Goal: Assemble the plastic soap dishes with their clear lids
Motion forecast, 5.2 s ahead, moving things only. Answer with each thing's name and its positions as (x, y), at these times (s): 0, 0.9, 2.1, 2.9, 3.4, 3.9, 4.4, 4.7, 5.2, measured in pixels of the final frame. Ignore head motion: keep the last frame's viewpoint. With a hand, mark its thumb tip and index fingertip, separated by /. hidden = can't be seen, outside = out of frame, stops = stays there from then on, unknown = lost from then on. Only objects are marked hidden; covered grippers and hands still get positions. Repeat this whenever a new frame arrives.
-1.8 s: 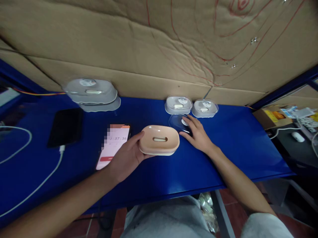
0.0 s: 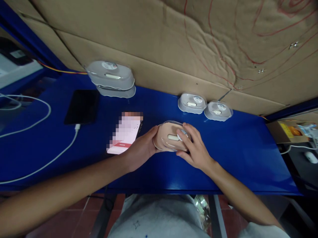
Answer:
peach soap dish shell: (171, 138) (190, 138) (224, 110) stops
gray soap dish shell: (192, 104) (192, 104) (192, 104) (192, 104) (179, 148) (176, 149) (205, 128) (205, 132) (175, 154)
clear lid with sticker: (172, 136) (191, 136) (226, 106) stops
clear lid with sticker: (192, 100) (192, 100) (192, 100) (189, 126) (195, 124) stops
cream soap dish base: (192, 104) (192, 104) (192, 104) (192, 104) (180, 148) (177, 162) (171, 153) (173, 147) (176, 152)
cream soap dish base: (173, 138) (190, 138) (222, 110) stops
left hand: (160, 126)/(173, 129) (165, 132)/(167, 124) (168, 134)/(169, 137) (168, 156)/(176, 134) (172, 157)/(173, 146) (170, 162)/(175, 132) (168, 158)/(169, 141) (174, 155)/(173, 139) (167, 130)/(177, 144)
right hand: (175, 155)/(178, 132) (189, 154)/(191, 130) (179, 111)/(181, 93) (193, 138)/(193, 129) (187, 157)/(184, 136) (186, 159)/(179, 150) (229, 125)/(199, 119) (222, 141)/(202, 122) (176, 172)/(173, 148)

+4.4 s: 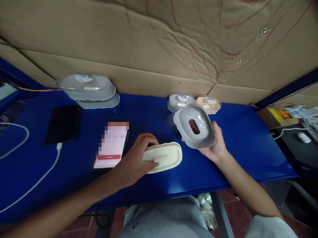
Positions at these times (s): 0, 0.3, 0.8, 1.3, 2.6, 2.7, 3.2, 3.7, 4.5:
gray soap dish shell: (194, 126) (193, 130) (163, 158) (160, 148) (160, 151) (159, 152) (168, 146) (230, 125) (221, 108)
gray soap dish shell: (180, 102) (180, 102) (180, 102) (180, 102) (180, 102) (180, 102) (180, 102) (180, 102) (167, 103)
clear lid with sticker: (172, 123) (172, 123) (172, 123) (179, 124) (162, 149) (162, 149) (169, 144) (231, 122) (222, 105)
clear lid with sticker: (181, 100) (181, 100) (181, 100) (181, 100) (181, 100) (181, 100) (181, 100) (181, 100) (168, 99)
cream soap dish base: (162, 157) (161, 151) (164, 156) (161, 147) (161, 148) (161, 148) (168, 145) (230, 125) (220, 109)
cream soap dish base: (181, 104) (181, 104) (181, 104) (181, 104) (181, 104) (181, 104) (181, 104) (181, 104) (168, 104)
left hand: (159, 163)/(158, 146) (162, 159)/(162, 143) (152, 135)/(166, 147) (152, 135)/(160, 140) (149, 132)/(164, 137) (150, 132)/(164, 138) (149, 133)/(158, 132) (157, 142)/(157, 138) (154, 140)/(156, 136)
right hand: (214, 120)/(186, 119) (208, 137)/(189, 121) (169, 175)/(161, 152) (179, 136)/(183, 116) (173, 168)/(167, 147) (173, 167)/(168, 146) (177, 162)/(172, 138) (237, 133)/(237, 120) (173, 116)/(171, 101)

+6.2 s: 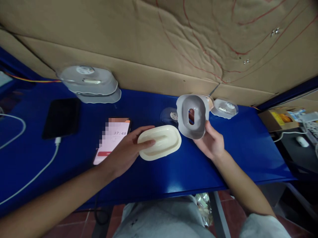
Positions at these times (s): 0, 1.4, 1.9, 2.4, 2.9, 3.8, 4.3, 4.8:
gray soap dish shell: (192, 116) (162, 147) (163, 145) (158, 144) (155, 142) (157, 149) (155, 148) (214, 138)
clear lid with sticker: (170, 116) (178, 122) (180, 119) (178, 119) (166, 130) (160, 147) (157, 145) (215, 135)
cream soap dish base: (160, 143) (160, 136) (159, 132) (158, 142) (155, 141) (156, 146) (156, 147) (214, 138)
left hand: (158, 141)/(155, 128) (159, 158)/(163, 133) (157, 149)/(162, 129) (147, 126)/(156, 130) (143, 123)/(149, 133) (143, 127)/(156, 131) (144, 125)/(156, 131) (153, 139)/(159, 137)
right hand: (204, 121)/(185, 113) (181, 135)/(182, 119) (179, 141)/(177, 121) (187, 133)/(181, 115) (178, 153)/(173, 124) (166, 167)/(162, 143) (166, 166)/(161, 138) (218, 150)/(219, 131)

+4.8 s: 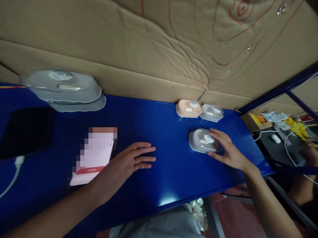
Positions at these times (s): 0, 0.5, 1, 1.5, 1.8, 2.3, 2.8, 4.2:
peach soap dish shell: (189, 109) (189, 109) (189, 109) (145, 130) (161, 154) (163, 158) (157, 164) (154, 162)
gray soap dish shell: (204, 141) (224, 118) (195, 111) stops
clear lid with sticker: (190, 106) (190, 106) (190, 106) (145, 127) (161, 149) (164, 129) stops
clear lid with sticker: (205, 139) (226, 115) (195, 108) stops
cream soap dish base: (204, 141) (224, 118) (195, 112) stops
cream soap dish base: (189, 110) (189, 110) (189, 110) (146, 132) (162, 153) (164, 157) (157, 162) (156, 159)
left hand: (143, 148)/(150, 146) (150, 149)/(151, 150) (153, 150)/(154, 155) (148, 157)/(147, 143) (157, 169)/(153, 140) (158, 172)/(153, 143) (158, 185)/(156, 144) (144, 147)/(154, 149)
right hand: (209, 153)/(208, 134) (229, 123)/(227, 113) (191, 115)/(192, 101) (150, 145)/(149, 135) (169, 164)/(167, 150) (174, 152)/(165, 142) (163, 185)/(156, 164) (168, 182)/(158, 163)

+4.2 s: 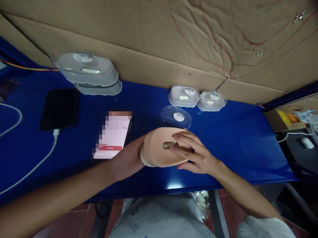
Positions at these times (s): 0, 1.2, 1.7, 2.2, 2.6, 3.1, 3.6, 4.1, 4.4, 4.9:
peach soap dish shell: (165, 147) (163, 145) (158, 140) (163, 148) (164, 151) (183, 141) (237, 117) (225, 103) (228, 104) (228, 104)
gray soap dish shell: (184, 97) (184, 97) (184, 97) (184, 97) (184, 97) (184, 97) (184, 97) (184, 97) (166, 95) (170, 141)
clear lid with sticker: (175, 118) (180, 123) (185, 122) (166, 146) (166, 149) (183, 138) (239, 114) (227, 99) (229, 100) (229, 100)
clear lid with sticker: (184, 94) (184, 94) (184, 94) (184, 94) (184, 94) (184, 94) (184, 94) (184, 94) (166, 91) (171, 135)
cream soap dish base: (184, 98) (184, 98) (184, 98) (184, 98) (184, 98) (184, 98) (184, 98) (184, 98) (166, 95) (170, 141)
cream soap dish base: (168, 145) (164, 143) (159, 138) (164, 146) (164, 149) (184, 140) (239, 118) (233, 111) (227, 105) (227, 105)
left hand: (157, 133)/(166, 136) (157, 129)/(168, 134) (151, 123)/(163, 126) (156, 126)/(175, 136) (154, 127)/(176, 141) (162, 135)/(171, 133) (165, 139)/(168, 143) (166, 142)/(167, 145) (158, 132)/(159, 129) (164, 153)/(162, 121)
right hand: (178, 169)/(170, 150) (180, 136)/(185, 126) (186, 133)/(191, 113) (178, 173)/(175, 138) (173, 172)/(169, 144) (187, 160)/(186, 131) (243, 126)/(245, 113) (214, 111)/(225, 93) (167, 108)/(166, 89) (176, 146)/(173, 129)

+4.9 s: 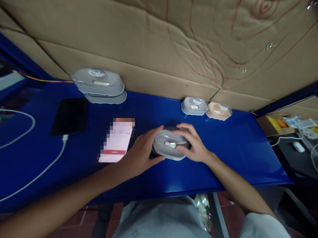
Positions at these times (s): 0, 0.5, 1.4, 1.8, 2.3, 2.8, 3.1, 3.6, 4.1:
gray soap dish shell: (169, 145) (171, 144) (195, 118) (167, 140) (165, 141) (163, 139) (160, 141) (163, 143) (162, 138)
clear lid with sticker: (171, 139) (178, 122) (181, 123) (181, 123) (181, 123) (181, 123) (181, 123) (177, 125) (182, 122)
cream soap dish base: (170, 145) (171, 143) (164, 138) (150, 136) (168, 157) (149, 130) (153, 132) (159, 134) (164, 137)
left hand: (164, 157)/(163, 128) (164, 154)/(166, 138) (161, 143)/(151, 120) (163, 151)/(157, 123) (163, 162)/(156, 120) (155, 140)/(153, 123) (150, 133)/(153, 124) (151, 130)/(159, 129) (155, 137)/(154, 124)
right hand: (176, 150)/(172, 134) (182, 136)/(175, 128) (205, 128)/(189, 116) (171, 164)/(165, 140) (168, 170)/(162, 140) (165, 171)/(162, 136) (164, 173)/(160, 138) (174, 135)/(176, 118) (185, 131)/(180, 116)

